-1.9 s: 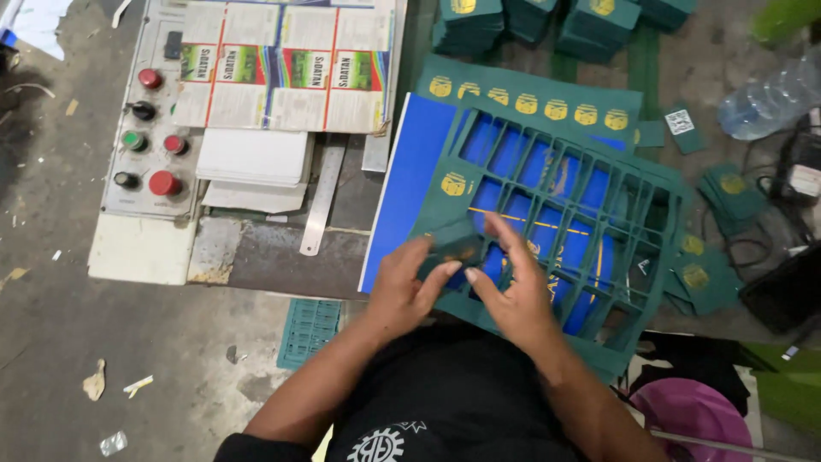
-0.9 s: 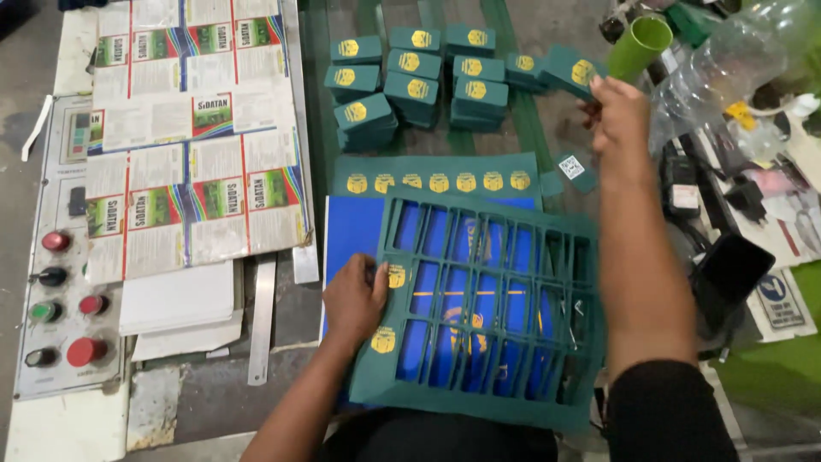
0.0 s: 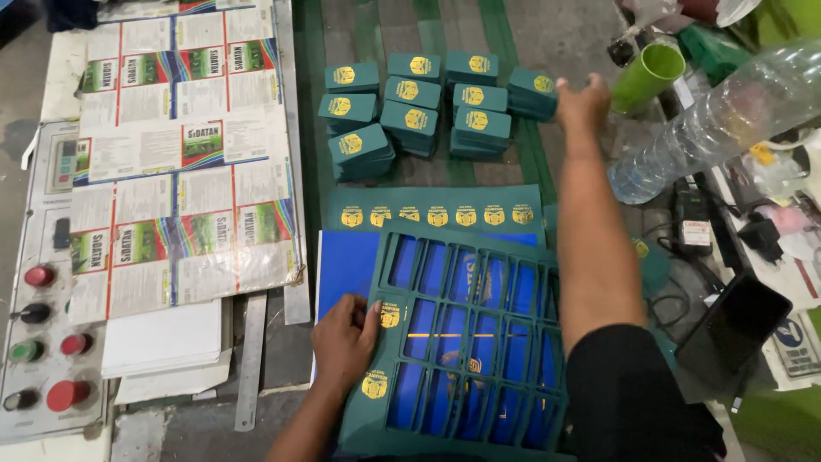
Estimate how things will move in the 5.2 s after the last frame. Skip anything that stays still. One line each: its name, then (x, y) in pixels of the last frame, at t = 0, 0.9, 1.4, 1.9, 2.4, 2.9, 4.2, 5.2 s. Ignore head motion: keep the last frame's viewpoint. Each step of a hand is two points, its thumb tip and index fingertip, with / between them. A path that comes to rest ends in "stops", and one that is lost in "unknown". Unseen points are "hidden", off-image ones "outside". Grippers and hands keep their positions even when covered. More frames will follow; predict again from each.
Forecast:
stack of green die-cut grid sheets: (472, 344) (495, 330) (500, 320) (488, 315) (495, 329) (507, 335) (505, 344) (506, 345)
stack of green tags with yellow logo: (389, 314) (389, 314) (389, 314) (398, 305) (412, 331) (413, 349) (407, 358) (409, 367)
left hand: (378, 306)/(363, 313) (375, 306)/(373, 293) (397, 279)/(374, 285) (393, 282)/(375, 292) (395, 321)/(376, 312) (395, 344)/(389, 327) (393, 358)/(378, 354) (386, 368)/(382, 376)
right hand: (561, 81)/(594, 74) (421, 356)/(421, 328) (401, 356)/(411, 323) (418, 357)/(439, 310) (419, 327)/(408, 311) (422, 325)/(415, 318) (424, 325)/(411, 334) (429, 326)/(418, 347)

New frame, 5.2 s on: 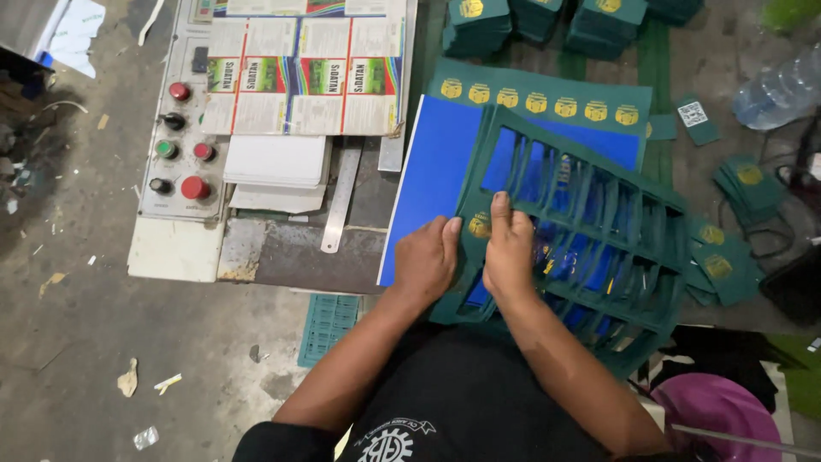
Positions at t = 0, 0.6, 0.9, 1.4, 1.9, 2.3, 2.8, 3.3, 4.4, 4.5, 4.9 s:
stack of green tags with yellow logo: (478, 227) (471, 231) (468, 229) (471, 240) (470, 242) (477, 243) (474, 250) (477, 254) (479, 242) (480, 241) (489, 256)
left hand: (457, 222)/(450, 233) (462, 215)/(448, 219) (458, 187)/(446, 207) (459, 186)/(452, 210) (460, 200)/(456, 225) (462, 208)/(457, 230) (459, 209)/(451, 228) (468, 220)/(449, 233) (487, 257)/(463, 234) (483, 258)/(466, 236) (480, 271)/(484, 245)
right hand: (504, 197)/(487, 219) (489, 204)/(476, 218) (482, 203)/(468, 213) (491, 212)/(475, 221) (493, 213)/(476, 227) (496, 209)/(480, 215) (497, 213)/(480, 218) (499, 212)/(477, 215) (500, 211)/(475, 221) stops

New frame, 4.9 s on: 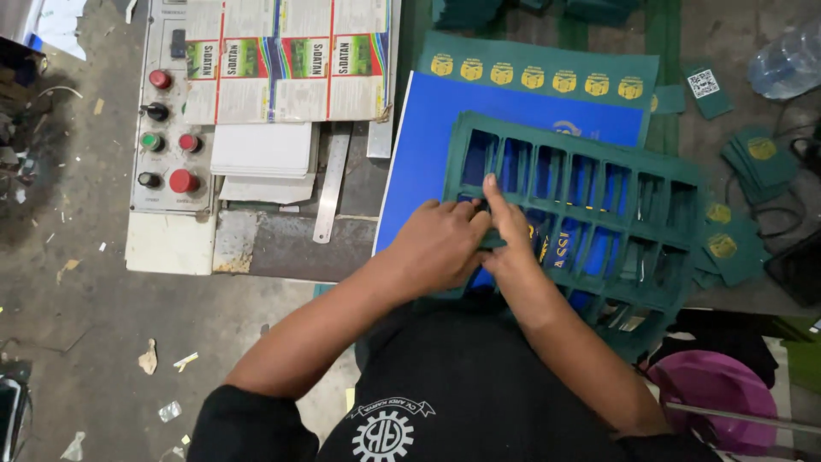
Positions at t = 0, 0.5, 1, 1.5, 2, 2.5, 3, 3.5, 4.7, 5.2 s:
stack of green die-cut grid sheets: (571, 234) (583, 211) (586, 205) (597, 205) (581, 208) stops
stack of green tags with yellow logo: (490, 236) (475, 198) (475, 217) (465, 207) (459, 226) (456, 229) (465, 240) (471, 250) (440, 266) (434, 268)
left hand: (479, 252)/(483, 226) (472, 220)/(476, 190) (472, 216)/(467, 214) (463, 203)/(461, 208) (451, 237)/(441, 199) (439, 243)/(419, 205) (437, 238)/(435, 217) (431, 199)/(449, 227) (447, 209)/(458, 249) (449, 212)/(455, 254)
right hand: (498, 183)/(475, 198) (517, 132)/(499, 154) (517, 124)/(495, 142) (522, 173)/(524, 179) (471, 240)/(483, 204) (473, 243)/(480, 203) (487, 249)/(489, 223) (484, 270)/(480, 228) (483, 282)/(477, 246) (487, 280)/(477, 268)

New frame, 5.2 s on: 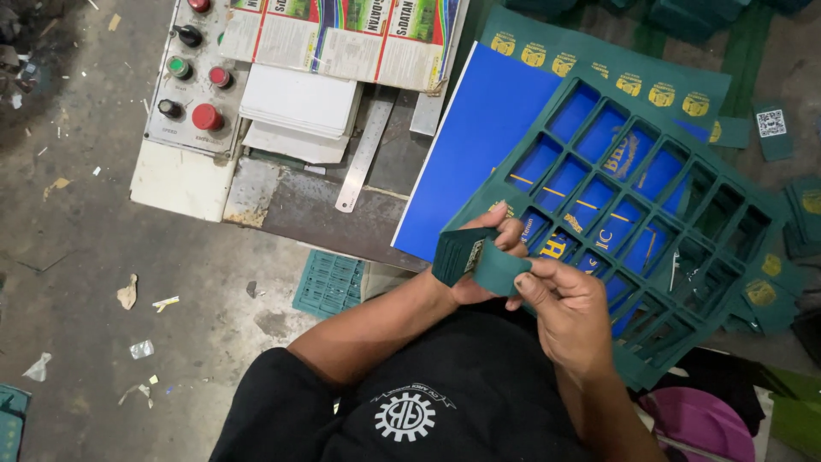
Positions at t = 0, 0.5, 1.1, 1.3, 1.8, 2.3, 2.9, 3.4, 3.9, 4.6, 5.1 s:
stack of green tags with yellow logo: (470, 257) (467, 257) (471, 257) (483, 259) (481, 254) (483, 259) (491, 262) (506, 261) (511, 258) (482, 262) (488, 254)
single green tag with yellow logo: hidden hidden hidden hidden hidden hidden hidden hidden (574, 230) (787, 226) (805, 285)
left hand: (495, 202)/(495, 247) (497, 202)/(495, 247) (495, 201)/(497, 245) (487, 199)/(497, 237) (488, 196)/(497, 234) (490, 198)/(499, 234) (494, 199)/(503, 236) (483, 192)/(503, 223) (477, 202)/(499, 219) (466, 202)/(482, 229) (462, 199)/(479, 226)
right hand: (523, 279)/(515, 265) (525, 280)/(519, 266) (524, 275)/(523, 252) (527, 270)/(518, 255) (506, 277)/(523, 238) (491, 286)/(511, 247) (487, 291)/(511, 248) (527, 260)/(528, 251) (620, 242)/(621, 228) (787, 285)/(795, 288) outside

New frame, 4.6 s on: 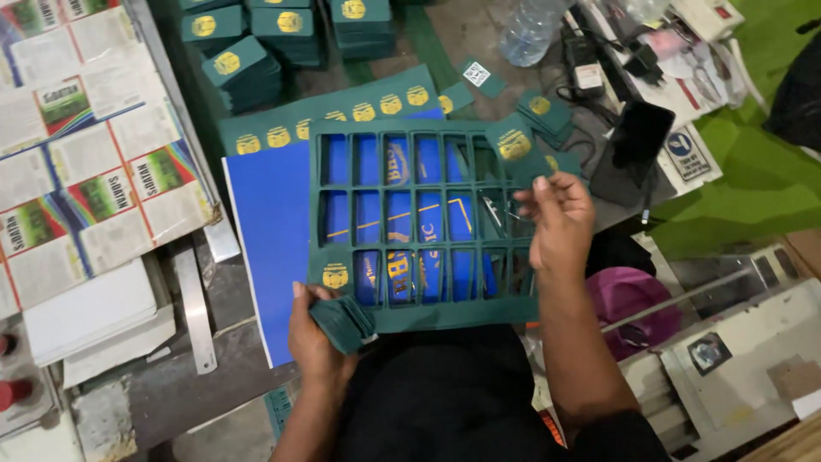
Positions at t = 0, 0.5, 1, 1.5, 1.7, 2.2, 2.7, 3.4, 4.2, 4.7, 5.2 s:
stack of green tags with yellow logo: (343, 323) (345, 312) (335, 330) (338, 327) (341, 317) (352, 308) (355, 305) (344, 315) (330, 282) (343, 290) (346, 304)
single green tag with yellow logo: (516, 145) (556, 173) stops
single green tag with QR code and logo: hidden hidden hidden (565, 91) (555, 108) (469, 146) (388, 250) (339, 316) hidden hidden hidden
left hand: (292, 287)/(323, 297) (288, 287)/(321, 296) (272, 305)/(309, 312) (275, 303)/(313, 311) (278, 301)/(313, 304) (283, 291)/(322, 296) (283, 290)/(322, 296) (288, 296)/(317, 300) (328, 299)/(291, 272) (329, 307)/(307, 273) (347, 326)/(333, 300)
right hand: (542, 182)/(548, 181) (582, 141)/(590, 128) (560, 123)/(564, 115) (580, 109)/(581, 104) (569, 125)/(569, 124) (491, 172)/(485, 158) (419, 250)/(413, 227) (366, 330)/(346, 316) (353, 290)/(333, 256) (364, 281)/(340, 253) (370, 294)/(327, 283)

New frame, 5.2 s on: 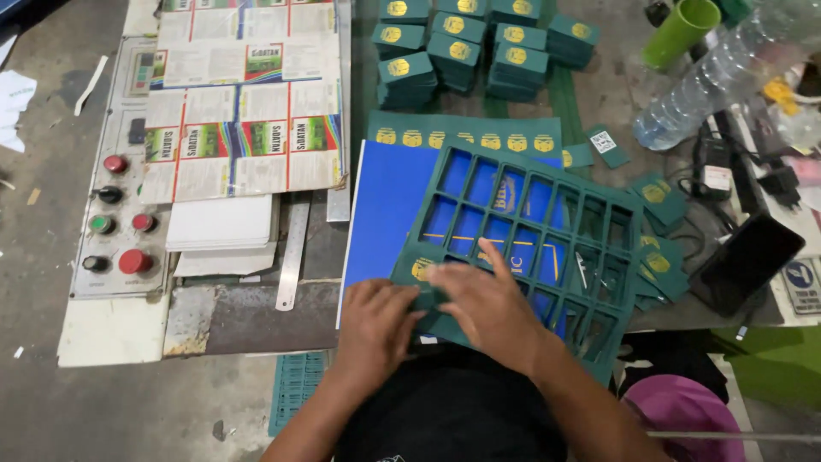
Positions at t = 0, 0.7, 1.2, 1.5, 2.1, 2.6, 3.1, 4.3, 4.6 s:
stack of green die-cut grid sheets: (523, 254) (523, 254) (523, 254) (523, 254) (523, 254) (523, 254) (523, 254) (543, 250) (549, 252)
stack of green tags with yellow logo: (427, 300) (464, 218) (613, 46) (605, 16) (579, 30) (576, 18) hidden hidden hidden
left hand: (420, 320)/(419, 292) (438, 230)/(428, 218) (393, 190)/(382, 183) (394, 194)/(382, 183) (391, 194)/(380, 182) (391, 191)/(381, 180) (393, 190)/(385, 187) (445, 238)/(426, 252) (438, 251)/(424, 264)
right hand: (452, 301)/(424, 274) (492, 240)/(491, 223) (634, 60)/(637, 54) (633, 17)/(634, 17) (601, 35)/(613, 30) (601, 40)/(621, 22) (489, 261)/(479, 246) (452, 256)/(439, 245) (467, 253)/(445, 251)

